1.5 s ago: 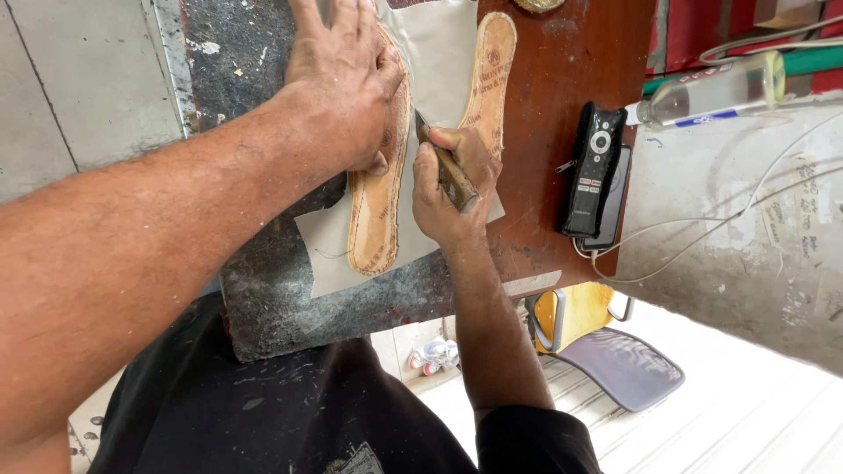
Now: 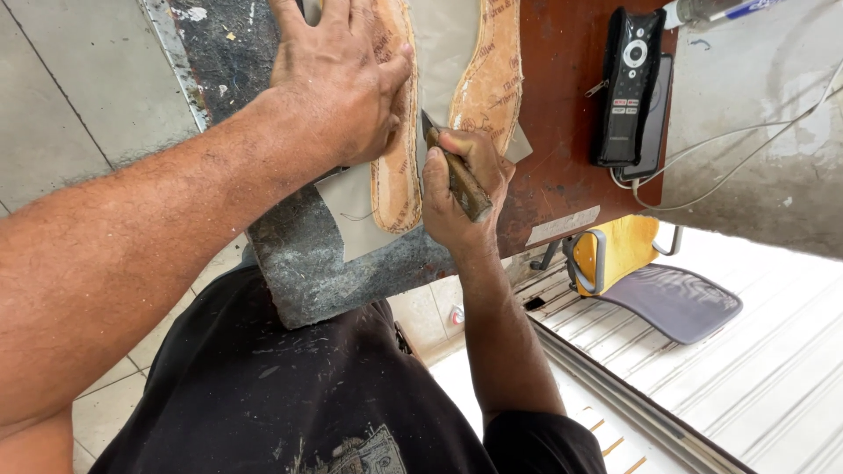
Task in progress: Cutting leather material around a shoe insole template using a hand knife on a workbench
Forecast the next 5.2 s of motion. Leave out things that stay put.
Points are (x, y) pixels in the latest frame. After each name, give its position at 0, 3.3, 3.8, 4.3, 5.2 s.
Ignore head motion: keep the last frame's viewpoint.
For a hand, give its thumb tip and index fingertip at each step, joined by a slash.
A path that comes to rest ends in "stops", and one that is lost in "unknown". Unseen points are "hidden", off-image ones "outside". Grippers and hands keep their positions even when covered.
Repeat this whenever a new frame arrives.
wooden-handled knife: (456, 170) (487, 321) outside outside outside
left hand: (396, 116)/(402, 51) (407, 166)/(395, 80) (407, 163)/(393, 69) (410, 170)/(396, 53) (406, 170)/(398, 62)
right hand: (436, 152)/(440, 148) (459, 314)/(453, 299) outside outside outside

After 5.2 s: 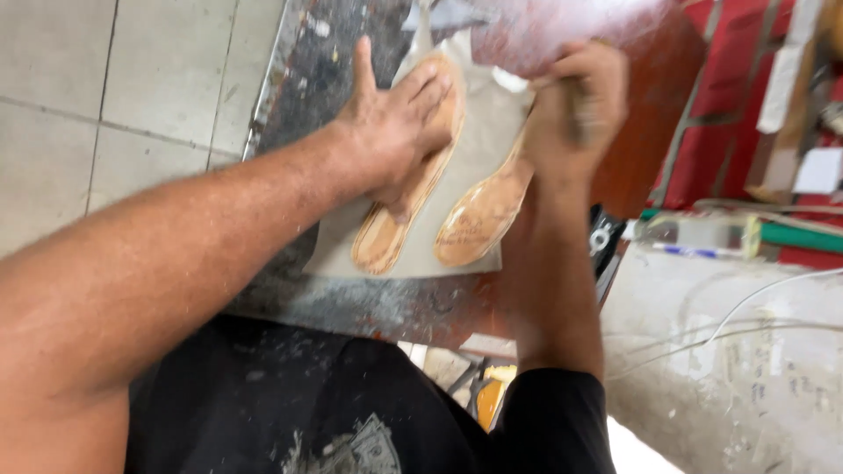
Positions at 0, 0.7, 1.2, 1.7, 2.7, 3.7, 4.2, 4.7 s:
wooden-handled knife: (574, 105) (513, 111) (510, 65) (465, 60) (514, 158) (577, 355) (522, 415) (424, 244)
large beige leather sheet: (450, 171) (450, 171) (450, 171) (450, 171) (468, 181) (464, 237) (441, 257) (465, 250)
left hand: (401, 224)/(438, 144) (408, 221)/(446, 140) (412, 228)/(461, 107) (408, 232)/(450, 122) (406, 231)/(448, 121) (396, 219)/(452, 128) (394, 223)/(427, 134) (398, 221)/(407, 151)
right hand: (559, 63)/(547, 83) (490, 100)/(497, 83) (483, 71)/(483, 49) (475, 63)/(456, 34) (529, 173)/(527, 171) (539, 331)/(554, 352) (494, 393)/(514, 415) (421, 245)/(447, 223)

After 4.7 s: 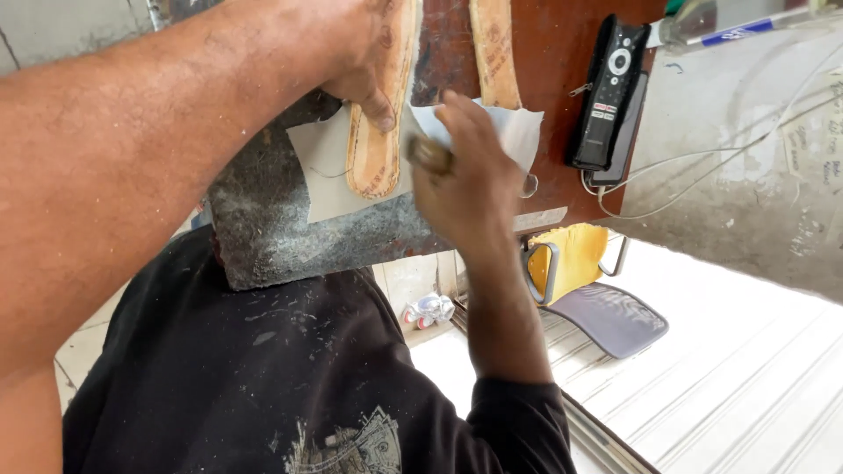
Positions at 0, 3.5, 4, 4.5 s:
wooden-handled knife: (428, 153) (377, 198) (374, 210) (399, 177)
large beige leather sheet: (474, 142) (557, 87) stops
right hand: (426, 155)/(445, 120) (356, 157)/(360, 154) (344, 184)/(349, 187) (366, 164)/(369, 169)

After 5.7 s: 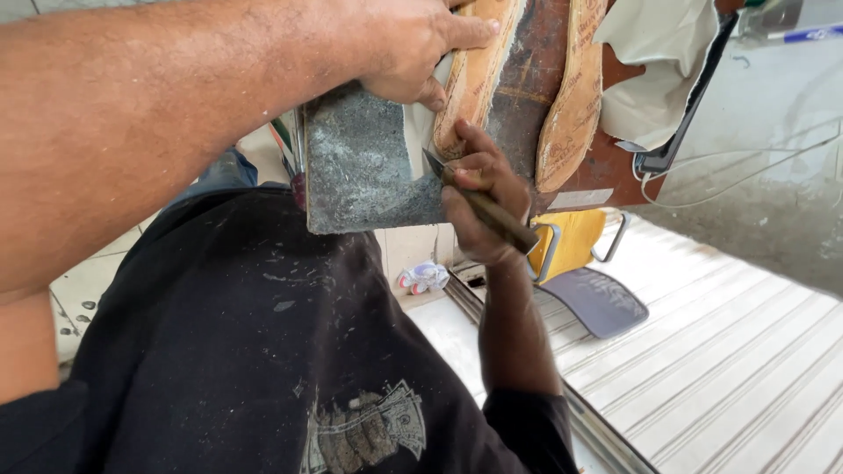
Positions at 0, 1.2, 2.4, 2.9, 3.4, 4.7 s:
wooden-handled knife: (479, 201) (528, 213) (486, 112) (485, 126) (481, 165) (519, 186)
left hand: (442, 105)/(490, 19) (429, 126)/(490, 17) (416, 103)/(485, 12) (412, 105)/(488, 8) (420, 105)/(493, 6) (397, 100)/(483, 6)
right hand: (451, 182)/(461, 182) (492, 205)/(504, 204) (458, 79)/(471, 86) (455, 96)/(464, 99) (449, 139)/(460, 144) (477, 192)/(492, 189)

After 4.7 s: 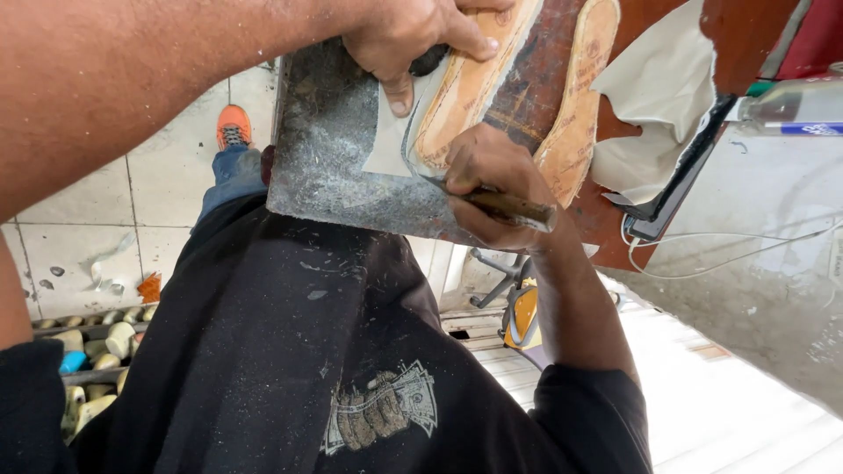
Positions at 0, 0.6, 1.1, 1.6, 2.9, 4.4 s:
wooden-handled knife: (493, 201) (555, 89) (528, 85) (522, 88) outside outside
small beige leather scrap: (393, 138) (393, 138) (381, 123) outside hidden outside
left hand: (397, 112)/(494, 41) (415, 103)/outside (390, 41)/(397, 30) outside outside outside
right hand: (449, 199)/(465, 199) (565, 65)/(542, 62) (532, 52)/(525, 50) (511, 40)/(518, 40) outside outside

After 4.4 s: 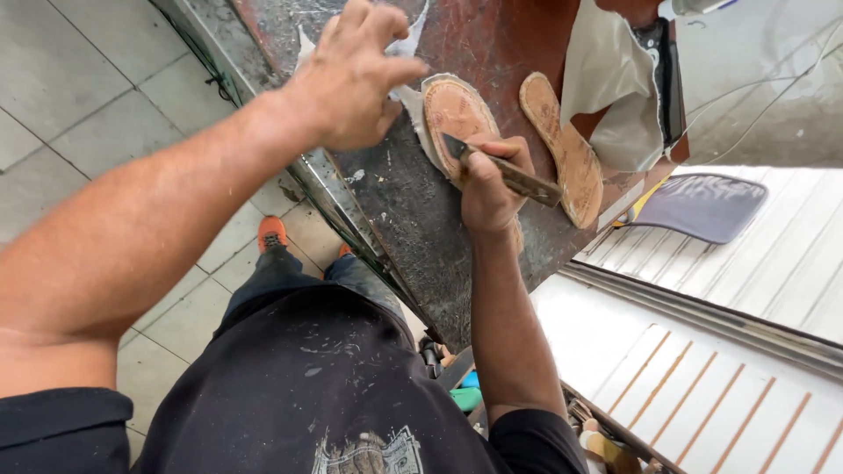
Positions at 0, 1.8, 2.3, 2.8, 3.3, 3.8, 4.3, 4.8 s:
wooden-handled knife: (502, 170) (550, 278) (578, 290) (653, 186) (698, 175) (797, 289) (688, 262) (738, 233)
large beige leather sheet: (613, 82) (613, 82) (613, 82) (613, 82) (617, 89) (670, 311) (528, 301) (576, 273)
right hand: (478, 154)/(485, 154) (535, 276)/(543, 261) (557, 283)/(569, 274) (620, 189)/(655, 168) (668, 173)/(684, 192) (730, 320)/(748, 302) (642, 284)/(652, 272) (678, 251)/(699, 229)

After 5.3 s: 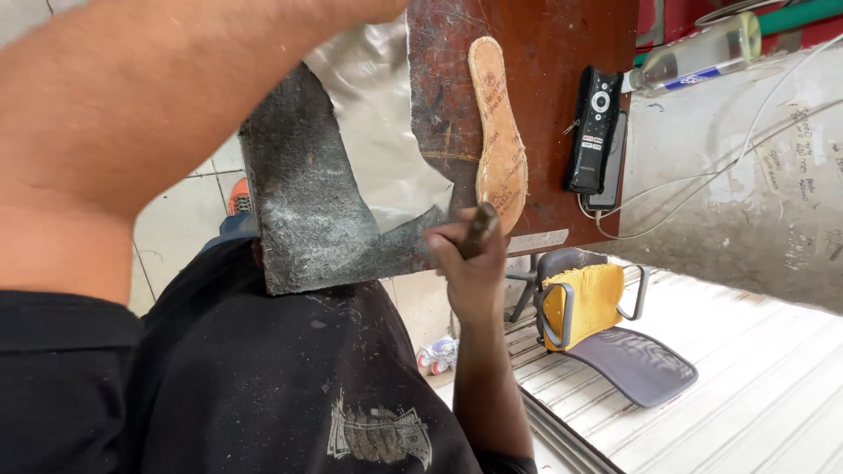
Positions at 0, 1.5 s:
wooden-handled knife: (477, 233) (547, 142)
tan stitched insole: (498, 134) (376, 121)
left hand: (370, 68)/(373, 36) (380, 155)/(357, 97)
right hand: (439, 235)/(455, 222) (513, 117)/(495, 102)

